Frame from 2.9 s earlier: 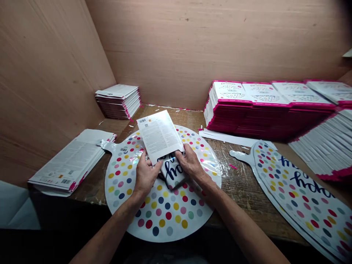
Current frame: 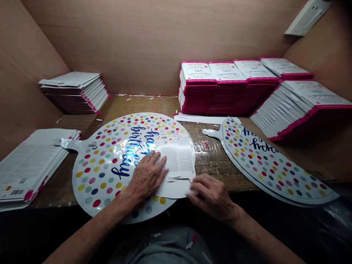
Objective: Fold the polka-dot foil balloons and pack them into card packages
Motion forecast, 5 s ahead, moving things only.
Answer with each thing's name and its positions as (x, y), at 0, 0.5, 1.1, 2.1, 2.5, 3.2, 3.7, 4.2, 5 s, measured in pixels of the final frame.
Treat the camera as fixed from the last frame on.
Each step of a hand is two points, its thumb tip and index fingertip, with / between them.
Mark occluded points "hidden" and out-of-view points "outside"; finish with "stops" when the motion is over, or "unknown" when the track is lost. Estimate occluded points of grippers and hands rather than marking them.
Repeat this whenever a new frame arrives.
white card package: (176, 167) (176, 165) (174, 158) (135, 143) (129, 140) (69, 86) (69, 79) stops
polka-dot foil balloon: (134, 161) (134, 161) (134, 161) (134, 161) (134, 161) (134, 161) (130, 154) (130, 162) (139, 161)
left hand: (166, 169)/(167, 160) (166, 169)/(167, 158) (166, 176)/(163, 179) (124, 155)/(132, 158) (111, 152)/(117, 152) (55, 89)/(51, 93) (113, 179)/(102, 163) (99, 177)/(104, 167) (89, 146)/(94, 148)
right hand: (186, 192)/(189, 190) (196, 217)/(194, 190) (185, 180)/(185, 176) (137, 161)/(137, 161) (123, 160)/(125, 161) unknown

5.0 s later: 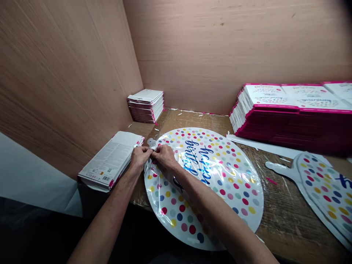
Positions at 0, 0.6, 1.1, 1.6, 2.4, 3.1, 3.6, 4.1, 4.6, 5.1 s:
polka-dot foil balloon: (201, 180) (196, 175) (209, 180) (208, 179) (211, 147) (207, 147) (215, 158) (201, 178) (200, 155) (206, 158)
left hand: (151, 150)/(153, 152) (173, 163)/(172, 162) (218, 227)/(204, 231) unknown
right hand: (153, 154)/(153, 158) (222, 158)/(225, 165) (216, 165)/(214, 161) (250, 198)/(235, 186) (245, 158)/(244, 161) (223, 163)/(215, 155) (217, 183)/(214, 179) (216, 191)/(205, 182) (208, 156)/(212, 158) (197, 164)/(195, 159)

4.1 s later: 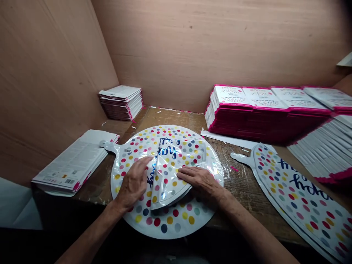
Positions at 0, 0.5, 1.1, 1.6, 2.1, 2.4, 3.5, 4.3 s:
polka-dot foil balloon: (174, 172) (175, 151) (180, 153) (176, 172) (171, 155) (173, 161) (176, 178) (178, 175)
white card package: (76, 159) (76, 159) (76, 159) (76, 159) (76, 159) (76, 159) (81, 156) (151, 150)
left hand: (151, 173)/(156, 165) (156, 154)/(156, 161) (168, 151)/(170, 145) (160, 171)/(175, 169) (162, 158)/(160, 153) (161, 156)/(158, 152) (96, 145)/(95, 150) (160, 168)/(157, 158)
right hand: (187, 182)/(177, 176) (183, 151)/(187, 153) (171, 160)/(171, 155) (189, 181)/(180, 178) unknown

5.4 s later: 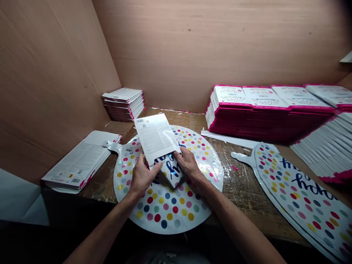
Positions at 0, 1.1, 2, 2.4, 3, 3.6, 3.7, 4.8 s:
white card package: (157, 138) (164, 159) (186, 175) (194, 182) (195, 178) (192, 172) (184, 166) (120, 97)
left hand: (161, 160)/(152, 152) (153, 155)/(175, 158) (186, 175)/(189, 166) (192, 180)/(196, 170) (193, 214)/(191, 210) (187, 185)/(180, 179) (180, 177)/(176, 175) (109, 102)/(108, 106)
right hand: (175, 151)/(176, 155) (168, 188)/(159, 176) (187, 187)/(188, 188) (211, 234)/(219, 229) (210, 211)/(208, 210) (210, 207)/(206, 202) (194, 196)/(194, 190) unknown

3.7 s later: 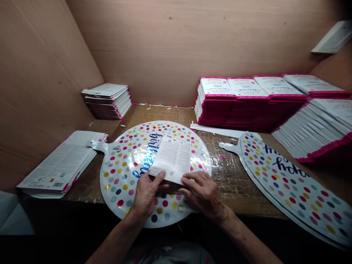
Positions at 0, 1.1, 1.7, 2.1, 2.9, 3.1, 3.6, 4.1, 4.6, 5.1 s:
white card package: (172, 159) (101, 93) (106, 89) stops
polka-dot foil balloon: (154, 170) (154, 170) (160, 164) (161, 168) (148, 165) (167, 168) (188, 170) (185, 170) (176, 171) (173, 170)
left hand: (167, 170)/(165, 169) (87, 98)/(86, 102) (103, 174)/(101, 183) (99, 166)/(102, 173) (130, 174)/(121, 177) (149, 166)/(145, 159) (163, 182)/(150, 164) (180, 188)/(173, 166) (170, 193)/(160, 172) (152, 202)/(148, 208)

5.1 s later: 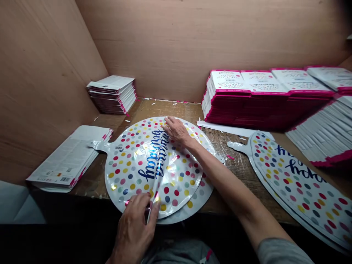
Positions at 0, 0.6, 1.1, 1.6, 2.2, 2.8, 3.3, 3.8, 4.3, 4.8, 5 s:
polka-dot foil balloon: (179, 169) (176, 164) (183, 140) (183, 137) (184, 143) (164, 163) (162, 147) (157, 158) (167, 151) (171, 149) (172, 151)
left hand: (159, 202)/(154, 207) (158, 163)/(150, 169) (154, 146)/(159, 144) (165, 141)/(160, 131) (167, 145)/(163, 148) (138, 168)/(145, 157) (142, 153)/(139, 150) (134, 156)/(147, 150) (155, 150)/(154, 156) (164, 146)/(158, 138) (169, 149)/(161, 138)
right hand: (164, 128)/(165, 122) (205, 181)/(205, 165) (200, 142)/(201, 150) (198, 138)/(203, 133) (179, 168)/(179, 161) (177, 171)/(169, 168) (167, 145)/(171, 144) (155, 175)/(147, 170) (178, 146)/(180, 153) (181, 143)/(184, 147) (174, 141)/(176, 138)

